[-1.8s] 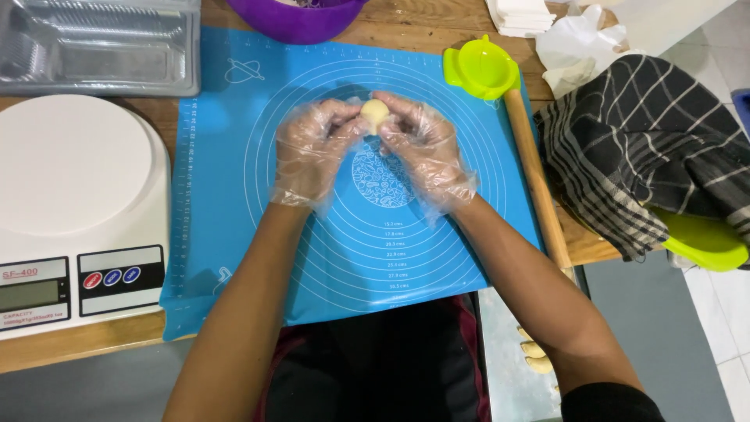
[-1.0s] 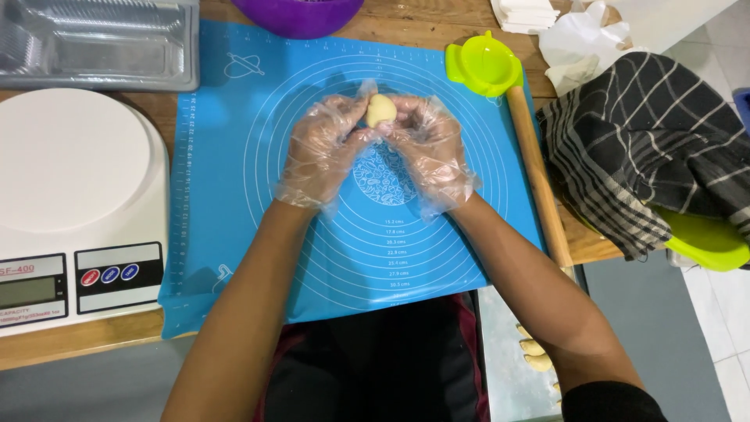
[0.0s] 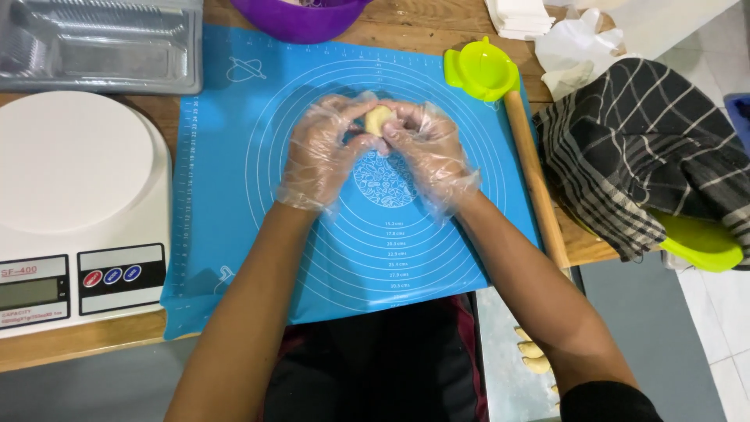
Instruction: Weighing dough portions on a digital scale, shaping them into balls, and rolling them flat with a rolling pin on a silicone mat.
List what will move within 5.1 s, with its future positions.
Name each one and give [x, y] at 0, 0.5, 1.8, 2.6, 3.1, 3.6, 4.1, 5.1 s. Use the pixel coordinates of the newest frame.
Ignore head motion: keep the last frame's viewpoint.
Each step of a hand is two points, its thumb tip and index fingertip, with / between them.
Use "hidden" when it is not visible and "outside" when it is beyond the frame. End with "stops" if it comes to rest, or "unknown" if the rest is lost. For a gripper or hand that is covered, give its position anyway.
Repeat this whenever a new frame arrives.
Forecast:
small piece of pale yellow dough: [377, 120] [376, 117] [368, 116] [385, 129] [373, 118] [392, 160] [394, 172] [387, 168]
left hand: [381, 134]/[376, 99] [377, 127]/[371, 95] [362, 121]/[359, 98] [385, 141]/[373, 101] [374, 127]/[371, 101] [360, 99]/[353, 74] [354, 98]/[361, 83] [355, 100]/[363, 88]
right hand: [371, 125]/[376, 98] [379, 132]/[388, 123] [368, 139]/[380, 111] [369, 133]/[373, 118] [370, 140]/[384, 90] [392, 171]/[390, 140] [431, 159]/[408, 152] [417, 191]/[388, 178]

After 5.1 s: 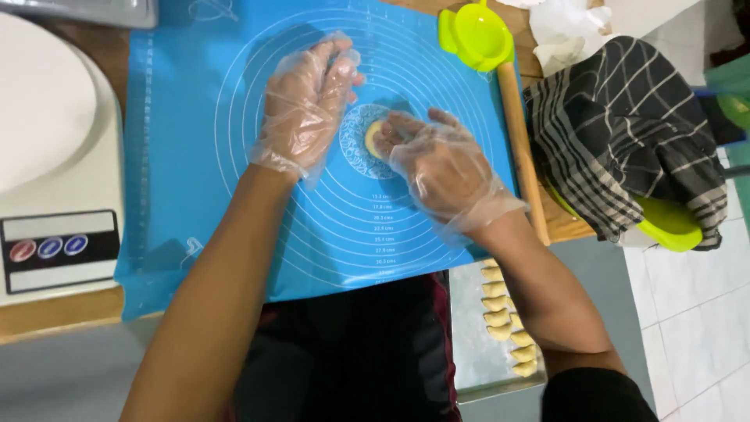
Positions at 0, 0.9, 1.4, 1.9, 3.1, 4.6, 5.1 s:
small piece of pale yellow dough: [375, 138] [402, 156] stops
wooden rolling pin: [521, 151] [521, 151] [521, 151] [404, 154] [380, 133] [382, 159] [384, 172]
left hand: [347, 57]/[351, 46] [364, 75]/[362, 56] [395, 129]/[376, 76] [333, 28]/[347, 31] [352, 40]/outside [326, 122]/[294, 68] [336, 138]/[306, 91]
right hand: [406, 165]/[375, 150] [446, 160]/[412, 142] [519, 178]/[540, 159] [460, 173]/[459, 171] [418, 85]/[426, 51] [424, 139]/[429, 95] [445, 152]/[448, 107]

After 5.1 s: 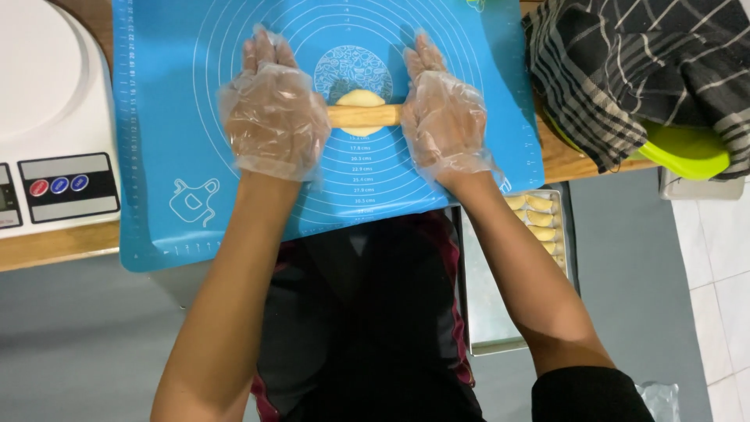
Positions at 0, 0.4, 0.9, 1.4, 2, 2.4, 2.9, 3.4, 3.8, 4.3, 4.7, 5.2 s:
small piece of pale yellow dough: [361, 113] [361, 113] [361, 129] [353, 99] [350, 73] [345, 58] [342, 40] [339, 36] [341, 55] [340, 81] [345, 105] [342, 117]
wooden rolling pin: [364, 116] [364, 125] [367, 134] [362, 104] [355, 81] [353, 72] [353, 59] [350, 55] [355, 74] [356, 96] [360, 113] [358, 125]
left hand: [314, 83]/[276, 35] [309, 91]/[277, 53] [314, 102]/[275, 58] [298, 67]/[269, 7] [289, 36]/[277, 45] [275, 36]/[280, 51] [275, 41]/[275, 29] [286, 50]/[274, 32] [294, 9]/outside [308, 50]/[291, 8] [318, 75]/[285, 37] [322, 92]/[283, 57]
right hand: [423, 89]/[430, 41] [455, 89]/[434, 51] [451, 102]/[432, 64] [401, 64]/[397, 23] [389, 32]/outside [392, 22]/[387, 0] outside outside outside [406, 36]/outside [417, 71]/[428, 20] [427, 94]/[429, 38]

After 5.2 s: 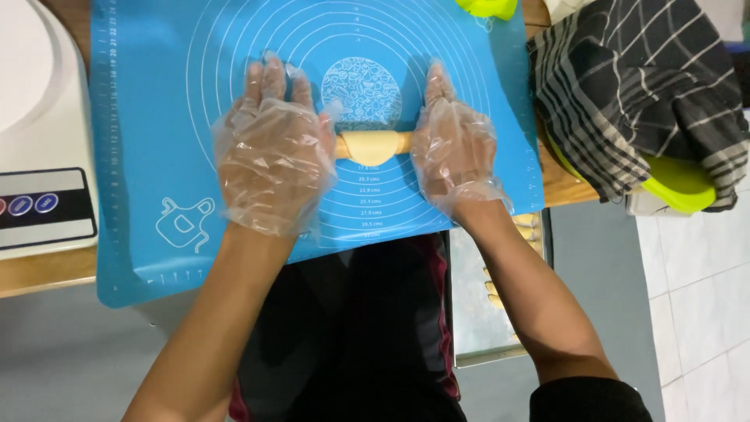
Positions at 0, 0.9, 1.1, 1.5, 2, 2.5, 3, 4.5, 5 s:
small piece of pale yellow dough: [370, 147] [371, 117] [372, 104] [370, 79] [367, 70] [371, 103] [382, 102] [387, 106] [364, 105]
wooden rolling pin: [368, 144] [368, 117] [366, 105] [365, 75] [363, 65] [367, 100] [368, 99] [354, 87] [351, 79]
left hand: [334, 108]/[295, 70] [321, 59]/[288, 3] [310, 45]/outside [290, 54]/[284, 42] [292, 43]/[288, 27] [363, 65]/[348, 45] [354, 66]/[354, 91] [366, 122]/[362, 132] [344, 93]/[347, 91]
right hand: [439, 115]/[444, 58] [423, 81]/[419, 8] [421, 58]/outside [419, 15]/[449, 14] [434, 8]/[419, 1] [433, 46]/outside [430, 22]/outside outside outside

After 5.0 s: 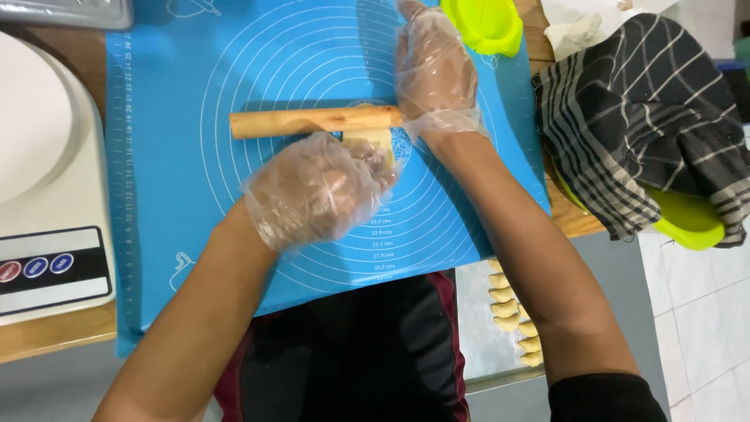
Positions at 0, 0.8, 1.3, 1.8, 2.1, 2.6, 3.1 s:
wooden rolling pin: [356, 118] [355, 104] [349, 85] [350, 99] [353, 107] [352, 123] [352, 133]
left hand: [350, 136]/[353, 135] [326, 53]/[286, 11] [281, 40]/[278, 58] [291, 65]/outside [296, 82]/[271, 20] [299, 103]/[278, 39] [300, 114]/[279, 56]
right hand: [407, 28]/[403, 5] [407, 10]/[396, 9] outside/[395, 10] [415, 22]/[404, 18] [408, 38]/[411, 29] [424, 64]/[421, 12] [431, 102]/[418, 38]

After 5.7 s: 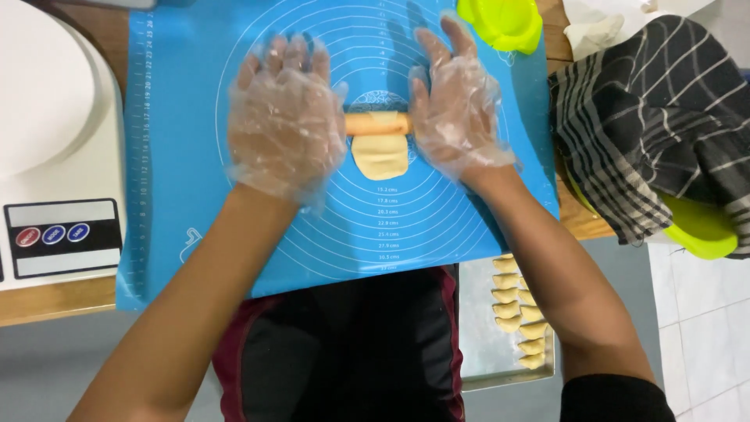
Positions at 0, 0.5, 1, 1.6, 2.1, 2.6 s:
wooden rolling pin: [373, 123] [376, 81] [380, 140] [380, 101] [381, 140] [380, 129]
left hand: [342, 89]/[314, 41] [316, 15]/[287, 21] [346, 103]/[329, 81] [315, 115]/[321, 89] [358, 123]/[317, 103] [352, 81]/[322, 31]
right hand: [433, 70]/[432, 24] [414, 23]/[437, 19] [429, 99]/[427, 72] [432, 73]/[429, 56] [437, 103]/[429, 98] [449, 81]/[447, 40]

